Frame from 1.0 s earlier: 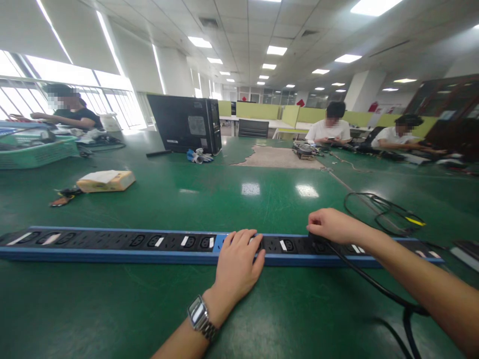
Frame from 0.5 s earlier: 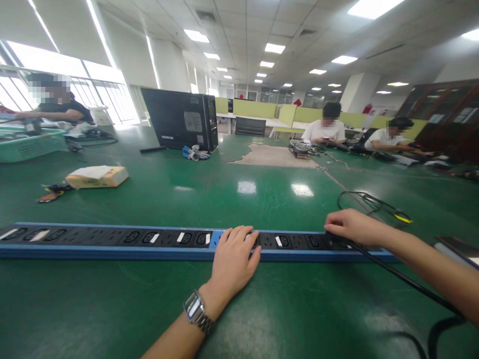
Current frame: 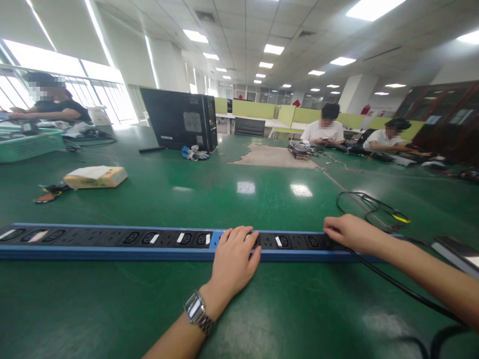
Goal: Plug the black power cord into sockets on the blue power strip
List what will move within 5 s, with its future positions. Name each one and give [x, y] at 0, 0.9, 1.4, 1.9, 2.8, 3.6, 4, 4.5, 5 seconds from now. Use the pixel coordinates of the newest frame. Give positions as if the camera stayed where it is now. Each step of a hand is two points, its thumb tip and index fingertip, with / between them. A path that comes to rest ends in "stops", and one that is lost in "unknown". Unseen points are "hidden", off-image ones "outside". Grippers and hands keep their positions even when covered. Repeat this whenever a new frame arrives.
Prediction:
black power cord: [393, 281] [432, 279] [394, 254] [371, 239] [372, 244] [408, 241] [408, 264] [372, 242] [469, 346]
right hand: [326, 230]/[331, 237] [345, 220]/[351, 227] unknown

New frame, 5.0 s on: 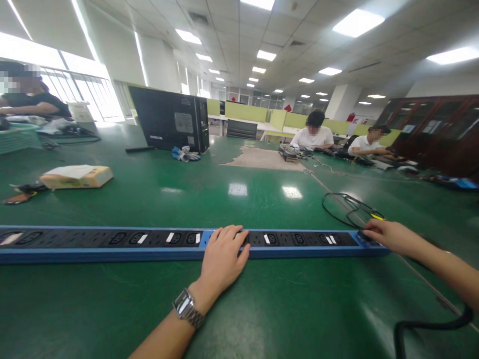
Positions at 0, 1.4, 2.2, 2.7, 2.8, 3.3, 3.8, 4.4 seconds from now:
black power cord: [427, 325] hidden [437, 284] [417, 318] [411, 323] [410, 322] [410, 273] [393, 295]

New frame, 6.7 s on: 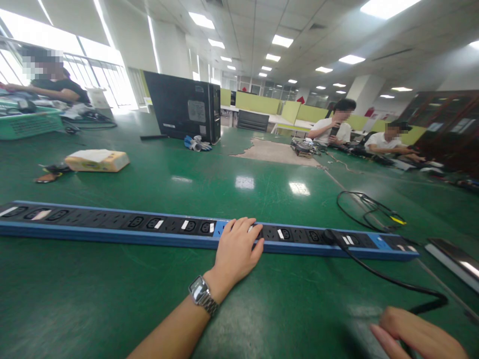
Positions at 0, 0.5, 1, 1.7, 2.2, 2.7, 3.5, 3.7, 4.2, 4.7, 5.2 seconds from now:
black power cord: [400, 284] [400, 284] [348, 249] [377, 290] [367, 294] [359, 279] [300, 282] [306, 282] [309, 281] [308, 277] [301, 280]

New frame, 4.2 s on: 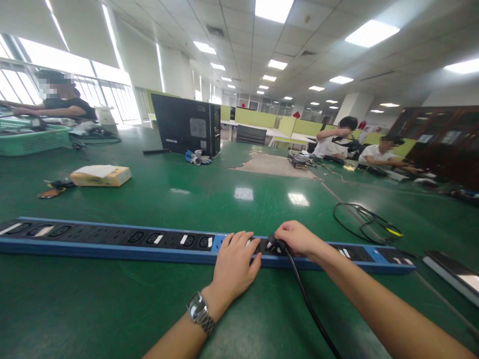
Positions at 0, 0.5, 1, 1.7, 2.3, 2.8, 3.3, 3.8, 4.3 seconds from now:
black power cord: [305, 296] [305, 292] [298, 295] [288, 303] [279, 287] [281, 291] [296, 288] [209, 294] [211, 298]
left hand: [259, 253]/[262, 241] [259, 254]/[262, 242] [259, 254]/[262, 241] [258, 254]/[263, 241] [259, 251]/[262, 242] [281, 262]/[278, 244] [294, 260]/[291, 244] [213, 235]/[204, 239] [220, 241]/[219, 238]
right hand: [277, 237]/[278, 242] [278, 236]/[279, 242] [272, 238]/[272, 242] [266, 241]/[267, 243] [279, 242]/[276, 241] [279, 241]/[275, 239] [281, 244]/[277, 245] [278, 242]/[276, 240] [278, 242]/[275, 240]

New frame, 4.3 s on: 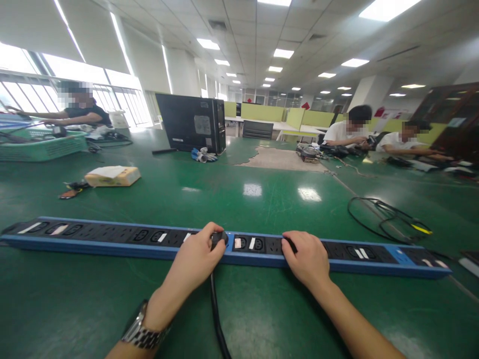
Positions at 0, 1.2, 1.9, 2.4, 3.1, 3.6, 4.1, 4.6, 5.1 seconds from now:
black power cord: [214, 299] [220, 294] [143, 295] [146, 298] [150, 301] [150, 299] [51, 313] [51, 328] [44, 323]
left hand: [223, 239]/[223, 237] [224, 233]/[221, 223] [172, 225]/[169, 225] [175, 230]/[172, 230] [178, 234]/[176, 232] [154, 217]/[150, 212] [99, 221]/[103, 214] [80, 225]/[83, 220] [85, 224]/[86, 220]

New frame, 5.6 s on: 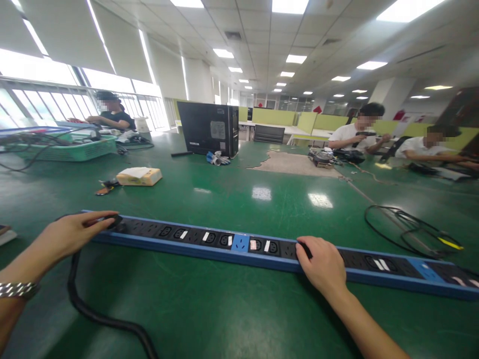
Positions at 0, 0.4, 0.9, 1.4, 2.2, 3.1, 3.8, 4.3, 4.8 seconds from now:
black power cord: [85, 303] [84, 304] [87, 310] [93, 295] [138, 305] [147, 322] [172, 291] [233, 278] [259, 326]

